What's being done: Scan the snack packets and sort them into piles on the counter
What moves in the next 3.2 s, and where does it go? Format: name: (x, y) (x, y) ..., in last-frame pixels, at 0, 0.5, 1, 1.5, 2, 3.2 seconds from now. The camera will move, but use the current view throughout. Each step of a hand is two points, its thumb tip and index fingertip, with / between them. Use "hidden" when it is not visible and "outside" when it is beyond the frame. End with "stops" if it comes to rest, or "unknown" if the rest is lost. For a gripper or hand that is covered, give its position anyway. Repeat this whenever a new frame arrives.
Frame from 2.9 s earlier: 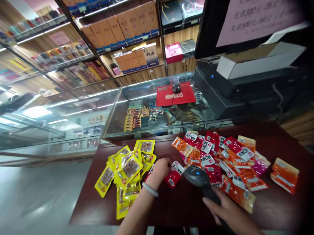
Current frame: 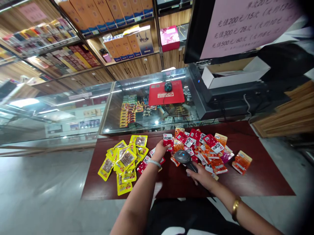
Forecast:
black handheld barcode scanner: (186, 161) (180, 164) (190, 164) (183, 162) (179, 164) (189, 165)
red snack packet: (168, 142) (155, 154) (150, 142) stops
magenta snack packet: hidden (170, 145) (172, 143) (168, 150) (159, 155) (152, 154)
left hand: (171, 144)/(168, 141) (152, 152)/(147, 147) (173, 147)/(166, 141) (166, 152)/(166, 148) (153, 156)/(153, 149) (159, 161)/(152, 156)
right hand: (187, 169)/(185, 166) (180, 174)/(181, 173) (190, 172)/(189, 171) (184, 172)/(183, 168) (180, 174)/(180, 171) (190, 175)/(189, 173)

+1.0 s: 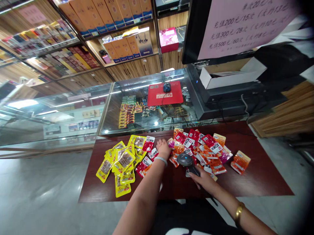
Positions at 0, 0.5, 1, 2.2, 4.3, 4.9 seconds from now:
black handheld barcode scanner: (188, 164) (182, 163) (178, 164) (188, 166) (195, 152) (185, 161)
magenta snack packet: (171, 143) (167, 150) (158, 156) (151, 154) (142, 156) (142, 156)
red snack packet: hidden hidden hidden (181, 139) (180, 140) (164, 150)
left hand: (172, 147)/(165, 141) (165, 153)/(165, 148) (152, 157)/(152, 149) (158, 161)/(151, 157) (180, 146)/(174, 143) (165, 156)/(159, 151)
right hand: (189, 173)/(188, 171) (183, 172)/(182, 169) (179, 175)/(179, 172) (188, 176)/(188, 173) (195, 159)/(193, 156) (187, 170)/(185, 165)

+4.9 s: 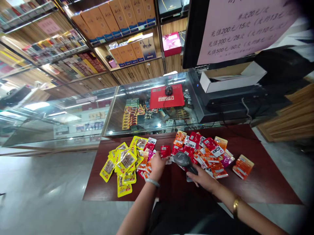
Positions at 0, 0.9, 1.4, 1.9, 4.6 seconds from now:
black handheld barcode scanner: (185, 163) (195, 159) (183, 161) (177, 163) (198, 166)
red snack packet: (165, 152) (151, 150) (151, 150) hidden hidden
orange snack packet: (180, 138) (177, 147) (166, 154) (160, 156) (147, 157)
red snack packet: hidden hidden hidden (176, 152) (171, 161)
left hand: (166, 158)/(160, 153) (176, 146)/(176, 148) (161, 154)/(163, 159) (156, 156)/(155, 163) (164, 161)/(161, 160)
right hand: (187, 172)/(185, 168) (195, 168)/(193, 164) (184, 170)/(183, 167) (176, 173)/(177, 170) (200, 176)/(197, 171)

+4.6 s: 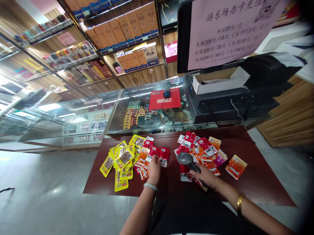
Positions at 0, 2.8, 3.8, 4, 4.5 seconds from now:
black handheld barcode scanner: (188, 162) hidden (189, 162) (194, 160) (200, 157)
red snack packet: hidden (183, 159) (164, 156) (154, 153) hidden
left hand: (159, 158)/(156, 157) (178, 159)/(180, 148) (165, 153)/(161, 146) (178, 146)/(174, 139) (177, 150)/(175, 144)

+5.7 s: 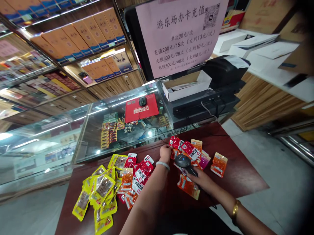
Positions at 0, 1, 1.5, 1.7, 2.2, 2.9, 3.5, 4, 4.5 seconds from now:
black handheld barcode scanner: (186, 165) (169, 175) (189, 179) (196, 179) (188, 174) (181, 179) (186, 182) (199, 185) (186, 192)
red snack packet: (174, 142) (152, 176) (151, 173) (151, 173) (151, 173) (151, 173) hidden hidden hidden
orange snack packet: hidden (176, 157) (176, 157) (178, 158) (167, 167) (160, 171) (145, 174) stops
red snack packet: hidden hidden hidden hidden (156, 161) (156, 161) (157, 170) stops
orange snack packet: (189, 187) (189, 187) (189, 187) (189, 187) (189, 187) (189, 187) (189, 187) (189, 186) (165, 181)
left hand: (173, 145)/(173, 147) (148, 172)/(150, 169) (172, 161)/(172, 152) (178, 161)/(175, 151) (166, 169)/(165, 165) (156, 175)/(159, 181) (159, 182)/(164, 182) (181, 184)/(179, 183) (158, 178)/(156, 182)
right hand: (186, 174)/(185, 171) (170, 187)/(171, 183) (190, 191)/(188, 183) (197, 191)/(195, 186) (189, 187)/(188, 181) (182, 193)/(181, 187) (187, 196)/(187, 189) (201, 199)/(201, 194) (190, 207)/(186, 195)

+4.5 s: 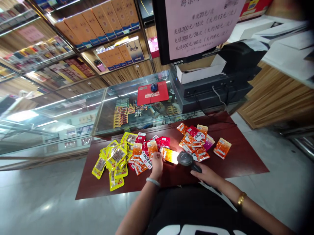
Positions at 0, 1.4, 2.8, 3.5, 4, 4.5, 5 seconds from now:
black handheld barcode scanner: (188, 162) (198, 159) (200, 160) (188, 156) (199, 162) (203, 161) (199, 160)
orange snack packet: (169, 155) (158, 143) stops
orange snack packet: hidden (181, 152) (170, 153) stops
orange snack packet: hidden hidden (184, 142) (173, 154) (152, 178) (155, 180) (155, 169)
left hand: (163, 151)/(161, 155) (178, 154)/(175, 153) (183, 142)/(181, 140) (174, 160)/(171, 159) (184, 153)/(180, 146) (164, 180)/(163, 168) (172, 165)/(170, 161)
right hand: (191, 172)/(188, 165) (198, 168)/(198, 166) (200, 169)/(198, 164) (188, 166)/(188, 162) (199, 171)/(197, 165) (203, 171)/(202, 167) (199, 168)/(198, 164)

